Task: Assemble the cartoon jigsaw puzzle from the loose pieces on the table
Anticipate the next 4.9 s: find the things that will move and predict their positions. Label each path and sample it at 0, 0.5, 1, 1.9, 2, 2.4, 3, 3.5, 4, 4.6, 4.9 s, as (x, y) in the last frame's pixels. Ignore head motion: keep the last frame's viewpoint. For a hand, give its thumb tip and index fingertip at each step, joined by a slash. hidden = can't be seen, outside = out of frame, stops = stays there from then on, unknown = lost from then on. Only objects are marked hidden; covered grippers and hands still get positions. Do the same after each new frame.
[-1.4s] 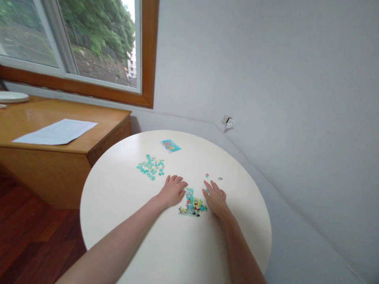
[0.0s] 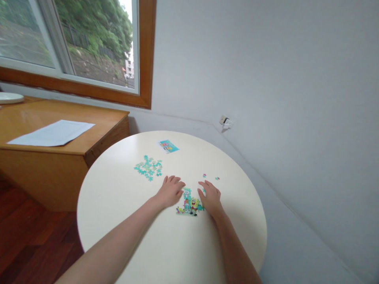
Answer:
right hand: (200, 189)/(198, 183) (202, 188)/(200, 183) (218, 190)/(213, 181) (213, 190)/(213, 187) (212, 190)/(212, 188) (212, 189)/(214, 189) (216, 191)/(215, 191) (216, 190)/(216, 190) (216, 189)/(217, 190) (212, 192)/(209, 188) (212, 191)/(209, 189)

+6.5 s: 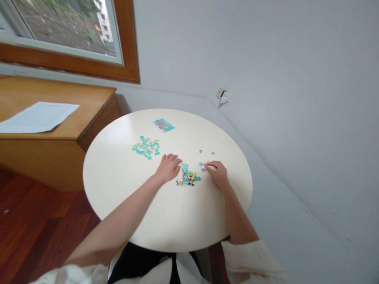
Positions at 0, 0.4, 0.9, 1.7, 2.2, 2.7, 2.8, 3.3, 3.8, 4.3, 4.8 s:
left hand: (179, 167)/(182, 162) (179, 166)/(181, 163) (177, 167)/(181, 165) (169, 185)/(172, 179) (170, 185)/(171, 180) (169, 185)/(172, 181) (170, 185)/(172, 181) (170, 184)/(173, 182) (170, 184)/(174, 184) stops
right hand: (206, 166)/(206, 165) (207, 166)/(205, 165) (204, 166)/(206, 166) (205, 165)/(205, 162) (216, 166)/(213, 159) (208, 163)/(205, 161) (207, 162)/(205, 162) (209, 161)/(208, 162) (211, 157)/(212, 161) (209, 163)/(210, 163) (208, 162)/(210, 162)

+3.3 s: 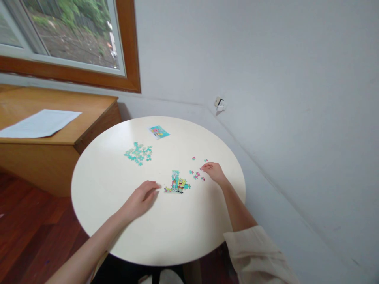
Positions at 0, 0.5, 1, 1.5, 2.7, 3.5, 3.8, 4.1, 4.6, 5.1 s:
pink jigsaw piece: (201, 169) (201, 169) (201, 170) (201, 169) (169, 181) (168, 182) (168, 182) (168, 182) (169, 185) (169, 185)
right hand: (201, 168)/(201, 169) (202, 165)/(205, 168) (201, 171)/(202, 171) (200, 170)/(202, 170) (172, 183)/(168, 186) (171, 184)/(166, 185) (171, 183)/(166, 185) (172, 183)/(166, 185) (171, 180)/(165, 179) (161, 178)/(168, 163)

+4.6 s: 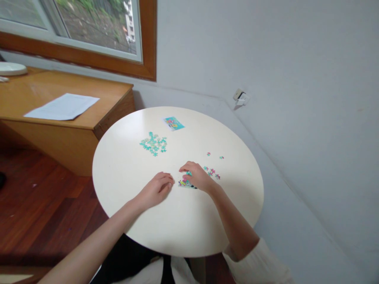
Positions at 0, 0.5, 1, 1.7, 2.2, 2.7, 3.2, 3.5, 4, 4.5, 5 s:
left hand: (171, 184)/(176, 187) (171, 184)/(176, 187) (166, 180)/(171, 181) (159, 174)/(163, 176) (160, 173)/(162, 176) (160, 174)/(163, 176) (160, 174)/(163, 177) (161, 175)/(163, 177) (158, 174)/(162, 176) stops
right hand: (185, 174)/(179, 172) (176, 171)/(183, 157) (176, 165)/(184, 152) (172, 170)/(181, 157) (172, 176)/(178, 163) (215, 169)/(215, 171) (213, 171)/(212, 171) stops

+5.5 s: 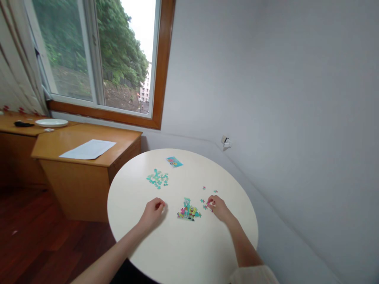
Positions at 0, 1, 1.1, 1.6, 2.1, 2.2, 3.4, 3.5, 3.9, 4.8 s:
pink and teal jigsaw piece: (209, 204) (208, 202) (208, 202) (209, 204) (207, 200) (206, 199) (182, 200) (182, 201) (181, 202) (179, 208)
left hand: (162, 205)/(165, 208) (166, 209)/(166, 215) (166, 210)/(166, 215) (165, 207)/(165, 212) (163, 210)/(166, 213) (163, 210)/(166, 212) (171, 205)/(176, 205) (173, 206)/(177, 204) (175, 205)/(178, 203) (175, 208)/(178, 205)
right hand: (209, 205)/(208, 204) (209, 204)/(206, 204) (209, 205)/(206, 205) (208, 204)/(207, 206) (206, 201)/(206, 202) (205, 201)/(204, 202) (181, 200)/(179, 201) (182, 200)/(180, 202) (181, 202)/(178, 204) (179, 207)/(177, 211)

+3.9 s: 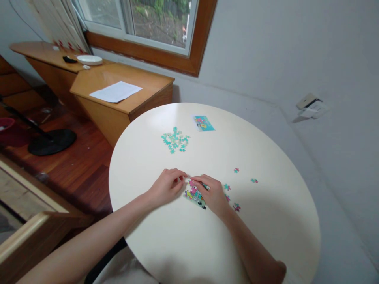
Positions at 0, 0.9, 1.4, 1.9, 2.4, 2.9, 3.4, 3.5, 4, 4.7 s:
left hand: (183, 181)/(188, 179) (183, 184)/(188, 182) (185, 193)/(189, 180) (185, 193)/(189, 181) (184, 190)/(191, 184) (176, 187)/(190, 186) (177, 186)/(188, 187) (177, 185)/(188, 187) (174, 181)/(184, 184) (177, 179)/(182, 186)
right hand: (193, 180)/(188, 181) (188, 186)/(185, 189) (189, 185)/(185, 188) (190, 186)/(186, 189) (198, 179)/(194, 181) (201, 178)/(197, 180) (205, 175)/(200, 177) (205, 175)/(200, 177) (206, 177)/(200, 178) (201, 184)/(195, 187)

